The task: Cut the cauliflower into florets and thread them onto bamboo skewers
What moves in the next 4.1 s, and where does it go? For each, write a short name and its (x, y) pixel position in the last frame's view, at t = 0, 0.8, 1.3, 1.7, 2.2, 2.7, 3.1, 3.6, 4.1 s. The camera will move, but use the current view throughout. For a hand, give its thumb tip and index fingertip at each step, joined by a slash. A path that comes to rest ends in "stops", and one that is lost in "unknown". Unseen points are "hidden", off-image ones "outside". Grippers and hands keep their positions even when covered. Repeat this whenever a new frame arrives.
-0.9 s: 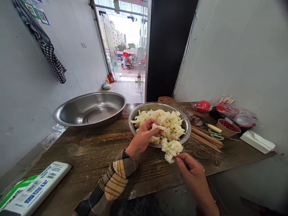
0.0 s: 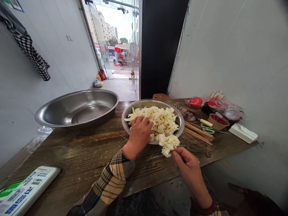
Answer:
bamboo skewer with cauliflower florets: (169, 144) (164, 147) (166, 145) (166, 145) (167, 145) (168, 145) (167, 144) (165, 140) (163, 139)
small cauliflower floret: hidden (158, 126) (160, 125) (160, 125) (162, 125) (163, 127) (164, 130) (163, 129) (160, 130)
left hand: (150, 128)/(154, 126) (154, 124)/(150, 126) (158, 126)/(156, 126) (159, 127)/(157, 127) (160, 128)/(157, 129) (161, 132)/(159, 132) (161, 133)/(160, 134) (160, 129)/(160, 137) (157, 129)/(154, 139)
right hand: (172, 152)/(171, 157) (168, 155)/(165, 158) (170, 153)/(168, 158) (170, 153)/(168, 158) (171, 152)/(169, 156) (172, 152)/(171, 158) (171, 152)/(170, 157) (166, 148)/(165, 153) (165, 152)/(165, 148)

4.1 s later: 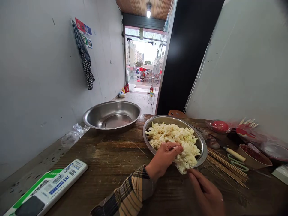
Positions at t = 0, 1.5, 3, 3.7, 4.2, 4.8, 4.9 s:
bamboo skewer with cauliflower florets: (186, 160) (191, 155) (199, 160) (191, 163) (189, 161) stops
long-stemmed cauliflower floret: hidden hidden hidden (172, 144) (179, 147) stops
left hand: (184, 147)/(178, 157) (172, 133)/(176, 132) (167, 153)/(170, 153) (174, 136)/(176, 138) (178, 144)/(181, 145) (180, 148)/(181, 147) (179, 145)/(179, 144)
right hand: (189, 176)/(187, 171) (195, 166)/(192, 170) (204, 172)/(200, 175) (195, 175)/(192, 178) (193, 173)/(190, 177) stops

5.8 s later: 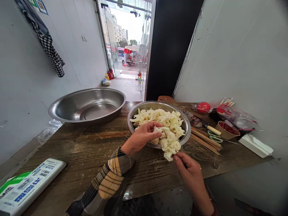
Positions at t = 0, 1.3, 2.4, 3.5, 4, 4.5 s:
bamboo skewer with cauliflower florets: (170, 146) (172, 146) (166, 142) (166, 139) (164, 136) (168, 137)
long-stemmed cauliflower floret: (161, 131) (164, 131) (161, 132) (161, 129) (158, 124) hidden
left hand: (163, 133)/(162, 128) (164, 137)/(163, 130) (162, 129)/(162, 132) (160, 127)/(163, 131) (167, 131)/(167, 126) (168, 127)/(167, 124)
right hand: (174, 156)/(170, 155) (177, 156)/(173, 159) (170, 155)/(168, 154) (169, 151)/(168, 155) (168, 146)/(165, 145) unknown

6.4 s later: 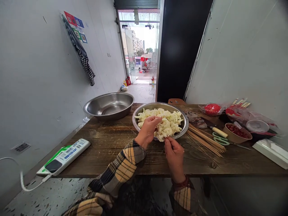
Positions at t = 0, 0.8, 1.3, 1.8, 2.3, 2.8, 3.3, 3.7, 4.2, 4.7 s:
bamboo skewer with cauliflower florets: (164, 130) (176, 133) (183, 134) (179, 133) (176, 133) (175, 132) (176, 133) (175, 134) (160, 137) (159, 136)
thin cauliflower piece: hidden hidden hidden hidden hidden (149, 116) (148, 122) hidden hidden hidden
white cauliflower floret: hidden hidden hidden hidden hidden hidden hidden (160, 122) (153, 116) (154, 118)
left hand: (163, 119)/(162, 121) (160, 114)/(162, 114) (149, 123)/(150, 123) (152, 122)/(155, 121) (149, 115)/(150, 116) (148, 116)/(150, 114) (150, 123)/(152, 122) (156, 123)/(158, 123) (151, 118)/(150, 118) (151, 122)/(151, 121)

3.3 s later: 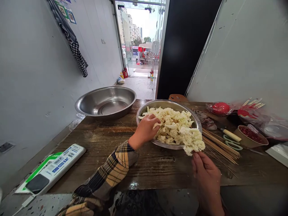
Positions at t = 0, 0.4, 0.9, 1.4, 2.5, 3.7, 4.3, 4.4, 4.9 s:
bamboo skewer with cauliflower florets: (193, 140) (191, 142) (173, 145) (171, 143) (173, 146) (171, 141) (168, 143) (170, 142) (159, 136)
white cauliflower floret: hidden (171, 126) (166, 120) (167, 123) (168, 127) (169, 128) (168, 130) (170, 129) hidden
left hand: (160, 126)/(161, 125) (167, 126)/(169, 127) (164, 123)/(161, 122) (164, 128)/(162, 125) (163, 130)/(164, 131) (165, 129)/(168, 129) (166, 132)/(167, 138) (167, 132)/(167, 137) (150, 123)/(157, 128)
right hand: (194, 154)/(192, 153) (194, 156)/(191, 154) (178, 158)/(175, 158) (175, 157)/(172, 155) (177, 158)/(173, 158) (174, 153)/(173, 157) (172, 154)/(171, 158) (172, 153)/(171, 159) (166, 157)/(163, 149)

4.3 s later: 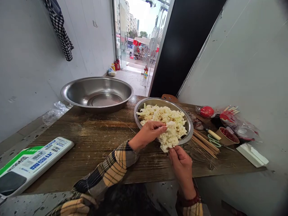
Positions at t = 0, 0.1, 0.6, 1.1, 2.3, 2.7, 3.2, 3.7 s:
bamboo skewer with cauliflower florets: (168, 138) (169, 137) (160, 130) (137, 107) (120, 112) (124, 116) (122, 120) (124, 121)
left hand: (169, 127)/(168, 133) (169, 128)/(168, 133) (155, 118)/(159, 124) (127, 123)/(131, 125) (113, 113)/(110, 104) (122, 116)/(120, 111) (111, 109)/(113, 107) (116, 112)/(117, 114)
right hand: (171, 148)/(168, 152) (171, 148)/(168, 153) (167, 150)/(162, 144) (143, 120)/(141, 119) (120, 128)/(119, 127) (124, 129)/(122, 128) (122, 131)/(121, 134) (123, 131)/(123, 137)

